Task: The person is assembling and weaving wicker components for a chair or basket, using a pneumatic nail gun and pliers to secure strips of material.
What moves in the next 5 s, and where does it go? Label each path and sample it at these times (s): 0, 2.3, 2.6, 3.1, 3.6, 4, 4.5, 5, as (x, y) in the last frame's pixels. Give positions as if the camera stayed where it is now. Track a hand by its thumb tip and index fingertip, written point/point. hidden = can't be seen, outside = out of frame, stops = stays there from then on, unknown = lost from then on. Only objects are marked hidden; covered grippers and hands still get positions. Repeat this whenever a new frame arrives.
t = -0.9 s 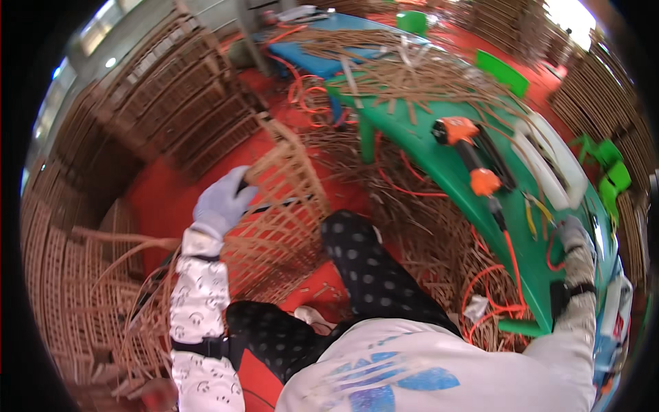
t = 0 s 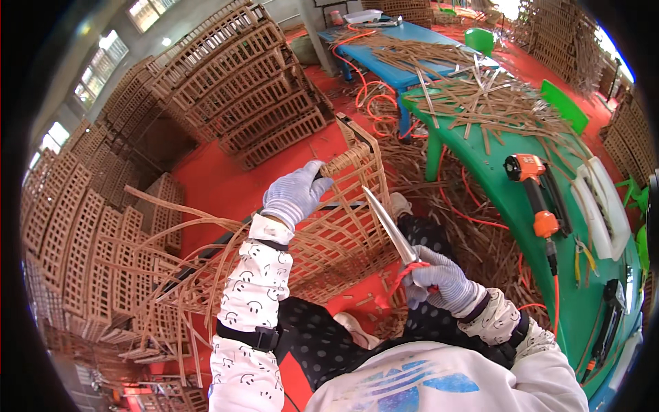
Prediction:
woven wicker panel on a metal frame: (309, 242) (377, 178) (356, 208) (338, 214) (335, 219) stops
red-handled scissors: (402, 250) (359, 236) (297, 291) (379, 259) (370, 258) (357, 259) stops
left hand: (327, 181)/(316, 165) (365, 175)/(368, 175) (358, 170)/(362, 185) (345, 159)/(340, 172) (337, 161)/(318, 152) (331, 165)/(315, 156) (316, 162)/(306, 156) (309, 156)/(301, 150)
right hand: (421, 269)/(400, 258) (357, 201)/(347, 210) (303, 255)/(293, 266) (378, 255)/(374, 266) (376, 259)/(375, 270) (365, 256)/(368, 268) stops

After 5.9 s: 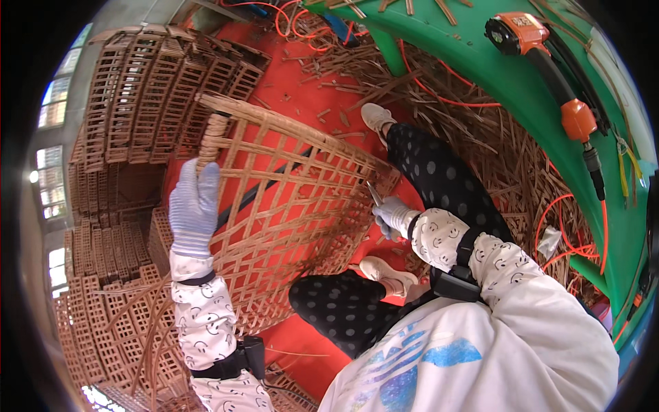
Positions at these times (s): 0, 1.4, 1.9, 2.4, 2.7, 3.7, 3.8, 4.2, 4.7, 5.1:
woven wicker panel on a metal frame: (278, 211) (269, 316) (293, 337) (281, 316) (273, 322) (258, 339) (264, 332) (267, 315) (267, 327) (272, 356)
flat brown wicker strip: hidden hidden (154, 327) (154, 249) (148, 311) (130, 259) (128, 255) (107, 270) (127, 325) (190, 255)
left hand: (212, 166)/(205, 160) (242, 320)/(232, 319) (213, 321)/(206, 310) (257, 267)/(224, 248) (265, 288)/(237, 273) (240, 322)/(228, 327) (253, 312)/(230, 309) (309, 272)/(270, 248) (326, 299)/(283, 282) (338, 324)/(300, 327)
right hand: (373, 214)/(375, 217) (562, 96)/(559, 57) (255, 291)/(229, 274) (175, 261)/(191, 259) (169, 319)/(184, 318) (194, 286)/(210, 300) (197, 285)/(213, 300) (159, 293)/(189, 305) (200, 362)/(201, 365) (204, 256)/(217, 269)

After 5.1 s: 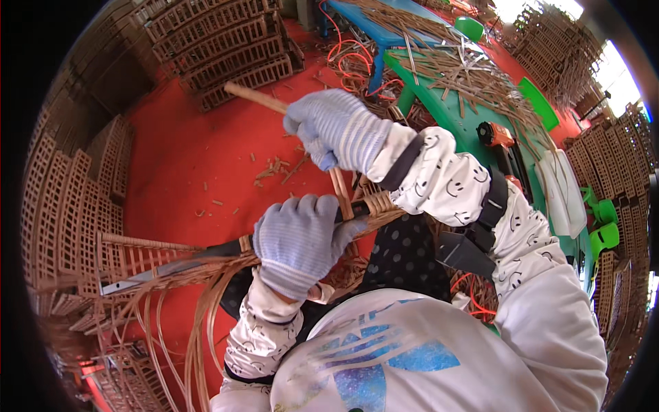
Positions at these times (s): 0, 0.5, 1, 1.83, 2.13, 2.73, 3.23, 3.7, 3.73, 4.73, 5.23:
woven wicker panel on a metal frame: (257, 252) (262, 243) (261, 263) (313, 226) (300, 220) (292, 221) (256, 217) (257, 218) (256, 218) (286, 222) (257, 225)
flat brown wicker strip: (283, 108) (283, 121) (322, 121) (300, 103) hidden hidden hidden (337, 177) (338, 178) (319, 142) (331, 174)
left hand: (361, 227)/(324, 220) (362, 261)/(330, 244) (362, 237)/(331, 223) (342, 198)/(340, 180) (339, 160)/(337, 146) (328, 136)/(327, 141) (311, 176)/(309, 162) (335, 191)/(330, 176) (337, 191)/(331, 178) (327, 111)/(313, 97) (337, 190)/(330, 176)
right hand: (292, 118)/(289, 135) (311, 174)/(301, 185) (367, 151)/(369, 200) (301, 138)/(300, 133) (341, 159)/(331, 129) (335, 158)/(338, 143) (343, 160)/(340, 144) (343, 164)/(338, 147) (342, 164)/(337, 147) (331, 184)/(333, 161) (334, 184)/(330, 164)

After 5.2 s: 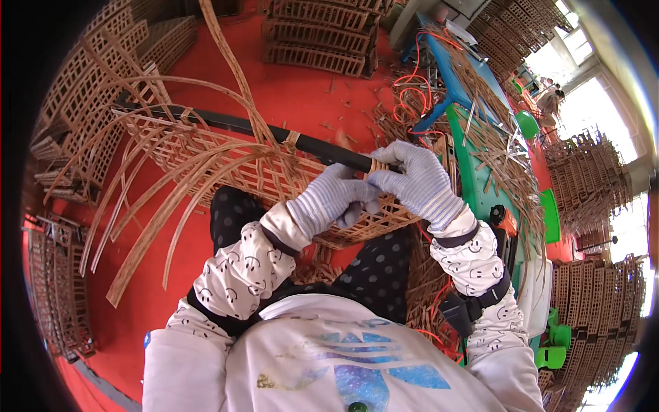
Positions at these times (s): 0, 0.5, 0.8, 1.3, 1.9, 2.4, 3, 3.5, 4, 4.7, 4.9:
woven wicker panel on a metal frame: (283, 175) (310, 201) (307, 186) (285, 170) (285, 179) (303, 185) (339, 183) (371, 178) (353, 178) (308, 195) (303, 200)
orange and black pneumatic nail gun: (505, 232) (505, 232) (505, 232) (505, 232) (505, 232) (505, 232) (505, 232) (506, 236) (523, 245) (487, 238) (482, 236)
flat brown wicker strip: (375, 170) (374, 172) (369, 169) (370, 168) (366, 174) (350, 171) (355, 117) (349, 122) (366, 153) hidden hidden
left hand: (374, 185)/(371, 172) (373, 160)/(354, 146) (373, 154)/(354, 144) (345, 202)/(342, 176) (351, 180)/(351, 205) (350, 186)/(361, 146) (354, 132)/(340, 143) (350, 130)/(334, 137) (366, 169)/(349, 174) (372, 185)/(354, 189) (375, 183)/(356, 187)
right hand: (373, 180)/(377, 162) (362, 188)/(382, 167) (363, 184)/(380, 160) (366, 179)/(371, 161) (361, 187)/(367, 163) (349, 178)/(374, 173) (347, 159)/(361, 164) (495, 227)/(514, 228) (518, 241)/(520, 232) (485, 285)/(469, 262) (480, 285)/(460, 266)

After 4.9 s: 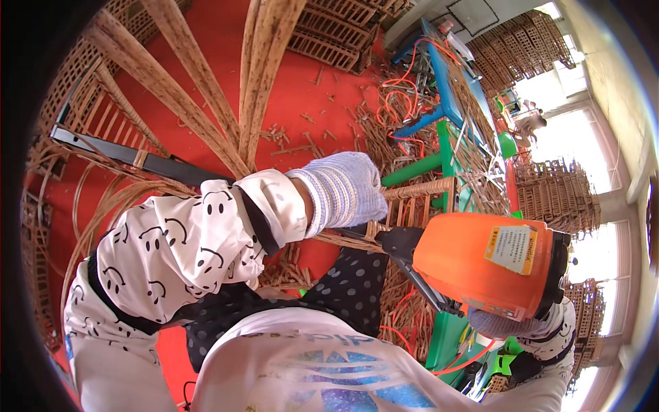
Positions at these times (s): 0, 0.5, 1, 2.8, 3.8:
woven wicker panel on a metal frame: (299, 221) (285, 221) (295, 219) (303, 214) (378, 221)
orange and black pneumatic nail gun: (482, 280) (475, 269) (481, 257) (483, 253) (466, 272)
left hand: (383, 213)/(360, 213) (382, 216)/(360, 215) (384, 212)/(363, 206) (390, 199)/(366, 197) (333, 212)/(370, 201)
right hand: (470, 319)/(458, 304) (474, 301)/(458, 278) (477, 294)/(465, 264) (473, 292)/(461, 259) (466, 273)/(475, 272)

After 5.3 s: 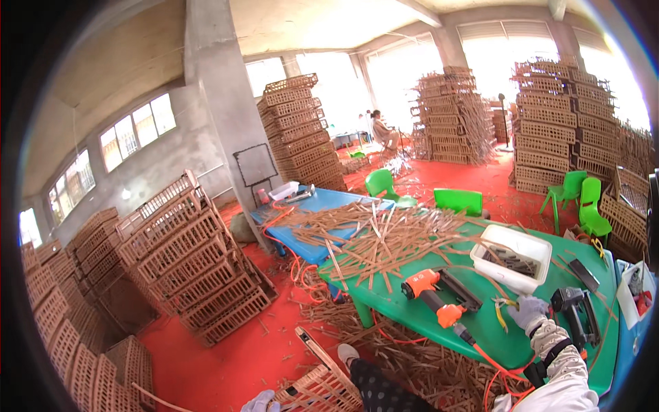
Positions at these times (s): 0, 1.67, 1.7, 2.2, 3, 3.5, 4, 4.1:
woven wicker panel on a metal frame: (314, 389) outside outside outside (293, 410) (296, 410) outside outside
yellow-handled pliers: (504, 309) (313, 390) (313, 390) (313, 391) (496, 299) (442, 307) (295, 381) (288, 376)
left hand: (276, 403)/(271, 393) (268, 404)/(273, 403) (268, 403)/(273, 403) (262, 398)/(270, 398) outside outside outside outside
right hand: (511, 311)/(521, 305) (325, 402)/(301, 373) (325, 403)/(301, 373) (325, 406)/(308, 376) (485, 318)/(502, 289) (441, 332)/(454, 294) (308, 394)/(286, 361) (302, 388)/(275, 354)

